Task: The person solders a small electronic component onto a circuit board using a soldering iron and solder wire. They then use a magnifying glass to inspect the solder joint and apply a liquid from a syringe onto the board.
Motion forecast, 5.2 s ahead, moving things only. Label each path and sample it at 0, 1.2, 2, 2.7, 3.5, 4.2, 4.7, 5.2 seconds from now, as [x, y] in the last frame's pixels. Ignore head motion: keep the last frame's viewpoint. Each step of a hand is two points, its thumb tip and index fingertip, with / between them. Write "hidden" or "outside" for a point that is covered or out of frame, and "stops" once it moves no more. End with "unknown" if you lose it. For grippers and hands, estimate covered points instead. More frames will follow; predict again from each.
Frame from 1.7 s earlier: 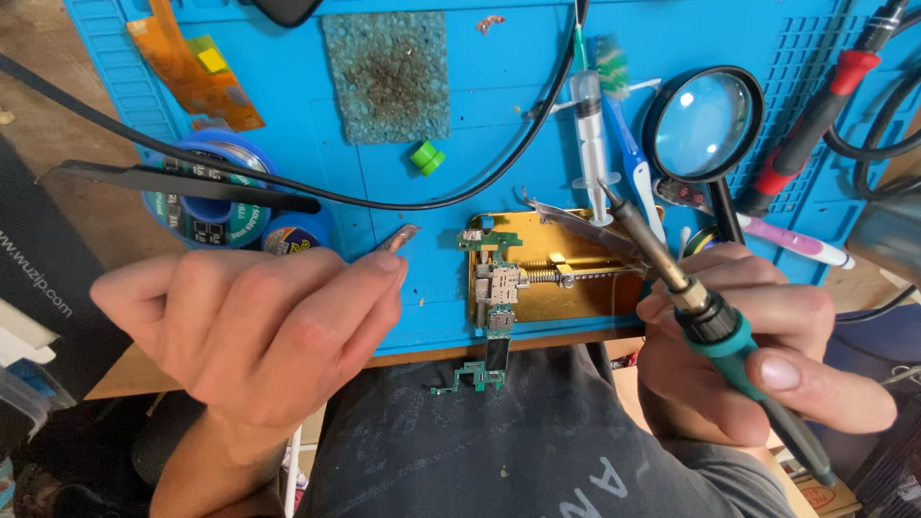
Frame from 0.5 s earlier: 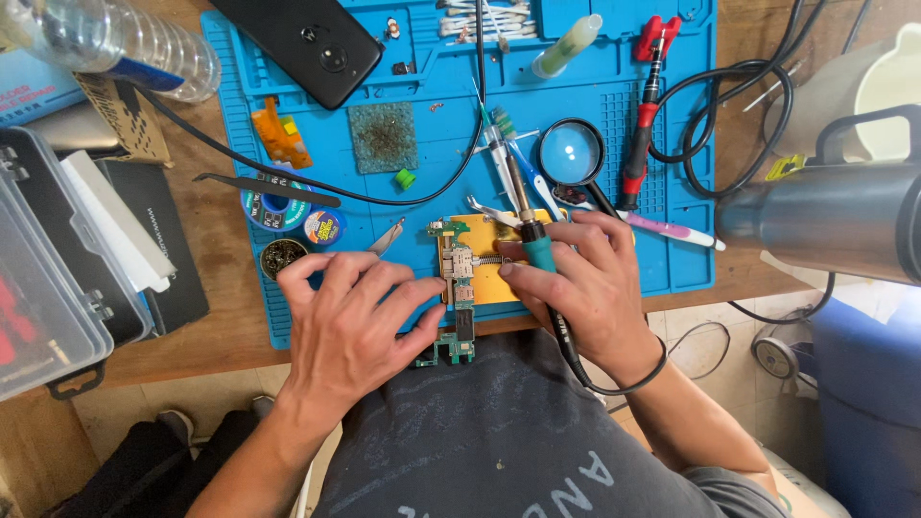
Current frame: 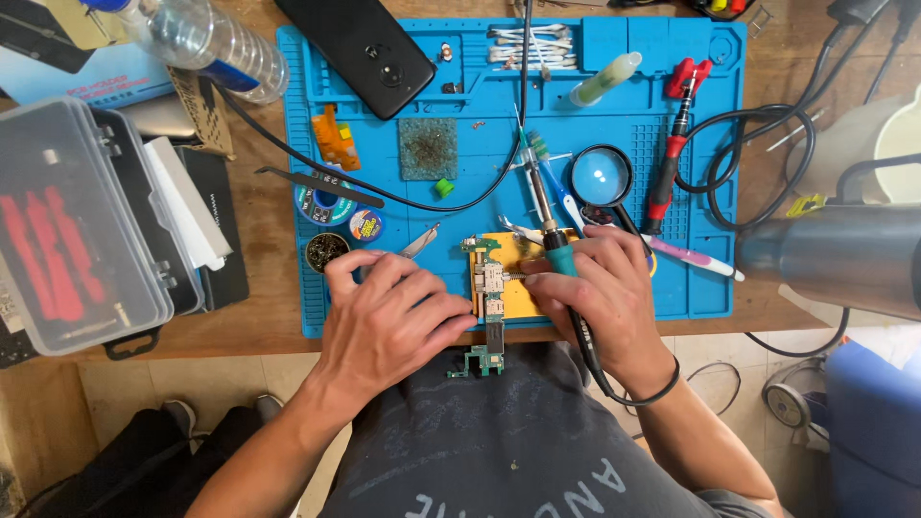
soldering iron with teal grip: [560, 259] [659, 285] [626, 327] [609, 306] [524, 329] [489, 334] [500, 315] [489, 337]
round tin of brass wool: [327, 252] [327, 252] [327, 252] [327, 252] [410, 312] [421, 312] stops
left hand: [470, 304]/[460, 307] [443, 254]/[403, 258] [425, 301]/[419, 303] [386, 299]/[368, 272] [419, 327]/[377, 273] [426, 326]/[399, 287] [428, 318]/[391, 297] [431, 322]/[401, 309]
right hand: [543, 284]/[530, 280] [619, 304]/[612, 299] [603, 334]/[570, 343] [597, 336]/[632, 309] [528, 358]/[526, 315] [479, 354]/[482, 319] [490, 341]/[499, 300] [480, 362]/[485, 333]

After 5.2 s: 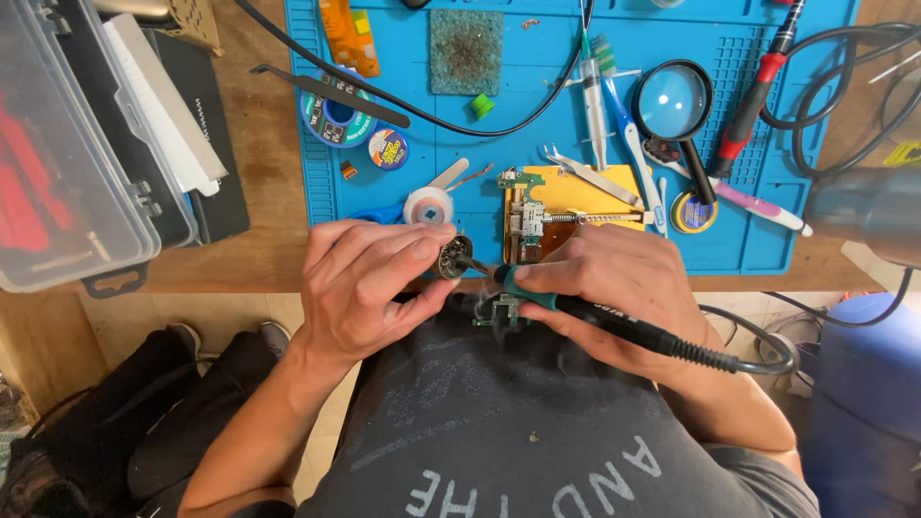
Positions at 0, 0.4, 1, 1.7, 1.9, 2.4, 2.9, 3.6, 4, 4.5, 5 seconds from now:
soldering iron with teal grip: [530, 288] [513, 306] [506, 298] [546, 267] [530, 321] [535, 305] [544, 301] [677, 259] [735, 263] [691, 268] [819, 272]
round tin of brass wool: [452, 258] [462, 252] [460, 256] [455, 257] [456, 255] [455, 255] [457, 257] [424, 270] [329, 218] [311, 193] [315, 189]
left hand: [457, 266]/[427, 251] [456, 262]/[449, 251] [458, 261]/[443, 257] [457, 266]/[425, 271] [459, 267]/[434, 264] [463, 267]/[425, 275] [460, 266]/[421, 281] [442, 296]/[383, 279] [346, 237]/[275, 222] [375, 232]/[335, 196] [674, 125]/[715, 114]
right hand: [517, 316]/[526, 283] [521, 318]/[514, 320] [494, 320]/[488, 304] [518, 298]/[533, 262] [509, 331]/[515, 317] [515, 325]/[534, 308] [515, 320]/[540, 292] [676, 273]/[664, 236] [769, 281]/[738, 245] [684, 292]/[663, 288] [767, 286]/[757, 280]

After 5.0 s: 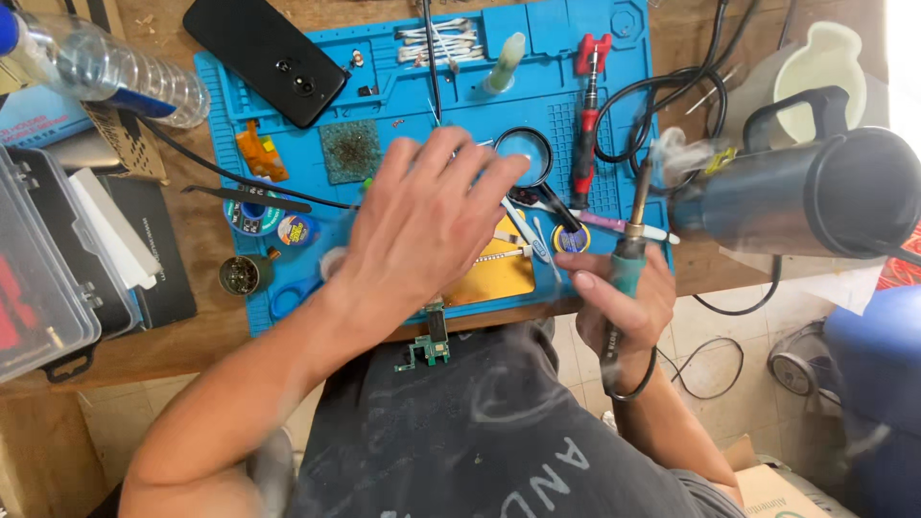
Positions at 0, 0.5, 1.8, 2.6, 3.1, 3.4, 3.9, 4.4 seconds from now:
soldering iron with teal grip: [626, 269] [626, 264] [561, 220] [547, 215] [552, 213] [558, 216] [552, 213] [557, 226]
black magnifying glass: [522, 155] [537, 162] [391, 242] [387, 226] [389, 238] [391, 231] [389, 231] [387, 221]
left hand: [490, 179]/[512, 166] [533, 182]/[535, 131] [406, 280]/[348, 218] [392, 262]/[354, 210] [407, 287]/[351, 238] [406, 282]/[357, 217] [406, 281]/[361, 239] [398, 269]/[369, 223]
right hand: [598, 288]/[582, 284] [598, 277]/[587, 274] [504, 266]/[540, 253] [496, 261]/[516, 238] [501, 263]/[525, 238] [505, 267]/[526, 239] [498, 261]/[525, 239] [498, 273]/[525, 253]

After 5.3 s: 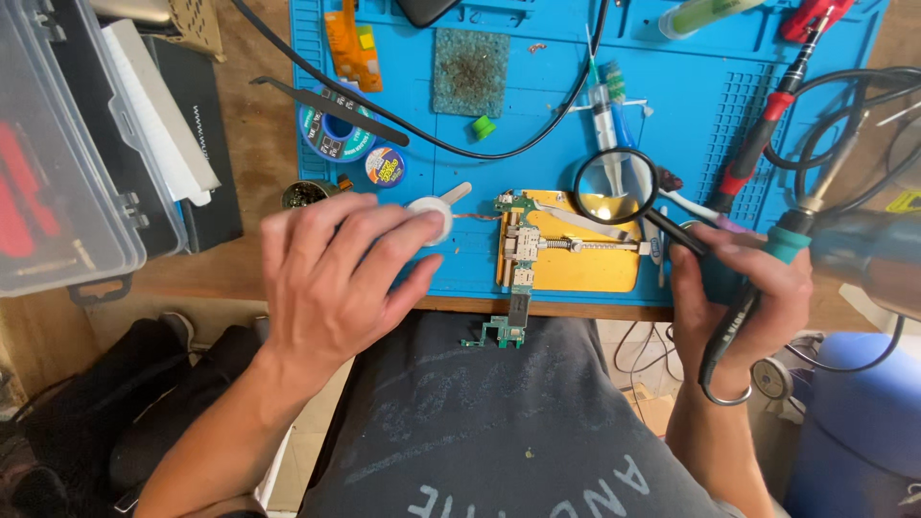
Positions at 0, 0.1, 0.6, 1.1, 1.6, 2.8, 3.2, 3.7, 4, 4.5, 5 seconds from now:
soldering iron with teal grip: [781, 248] [784, 248] [798, 289] [780, 279] [754, 303] [830, 350] [888, 343] [831, 274] [814, 260] [735, 212] [688, 171]
white and pink desoldering wick spool: [430, 220] [439, 226] hidden hidden hidden hidden hidden hidden hidden [444, 236] [436, 229]
thick yellow-green flux syringe: [705, 14] [705, 14] [705, 14] [705, 14] [705, 14] [627, 243] [629, 269] [630, 316] [631, 320] [592, 249] [591, 232]
left hand: [435, 240]/[431, 215] [456, 230]/[448, 190] [458, 231]/[468, 251] [470, 239]/[506, 244] [512, 245]/[525, 242] [680, 253]/[650, 232] [621, 306]/[621, 252] [598, 342]/[615, 305] [581, 332]/[598, 251] [459, 258]/[461, 263] [451, 246]/[461, 251]
right hand: [685, 250]/[725, 259] [686, 250]/[728, 257] [751, 281]/[732, 273] [701, 254]/[711, 268] [684, 282]/[682, 304] [664, 317]/[779, 367] [649, 334]/[838, 369] [681, 347]/[794, 329] [682, 352]/[789, 326] [607, 257]/[694, 248] [591, 225]/[669, 218]

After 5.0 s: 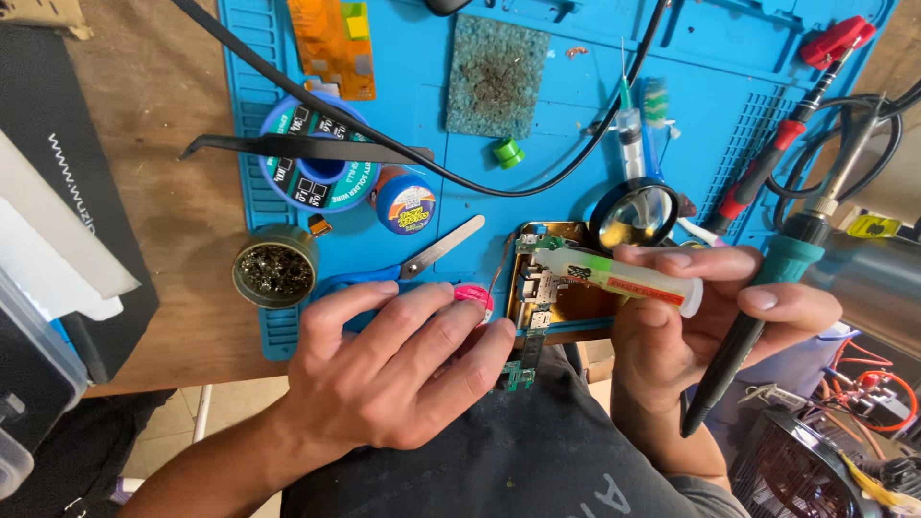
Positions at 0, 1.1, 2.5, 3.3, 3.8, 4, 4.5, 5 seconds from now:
soldering iron with teal grip: [786, 262] [792, 313] [746, 376] [769, 371] [849, 352] [851, 355] [836, 369] [859, 432]
white and pink desoldering wick spool: [469, 304] [460, 298] [451, 298] [457, 297] [479, 305] [482, 307] [496, 322] hidden
thick yellow-green flux syringe: [619, 278] [601, 287] [575, 299] [594, 300] [684, 335] [684, 358] [670, 354] [696, 455]
left hand: [497, 332]/[502, 331] [486, 317]/[491, 328] [479, 331]/[481, 326] [488, 320]/[488, 323] [493, 307]/[511, 318] [495, 307]/[509, 323] [513, 324]/[516, 348] [726, 512]/[700, 401]
right hand: [661, 305]/[748, 302] [625, 316]/[734, 345] [578, 358]/[668, 387] [609, 358]/[706, 387] [712, 364]/[804, 392] [701, 386]/[805, 402] [679, 379]/[789, 408] [677, 459]/[811, 486]

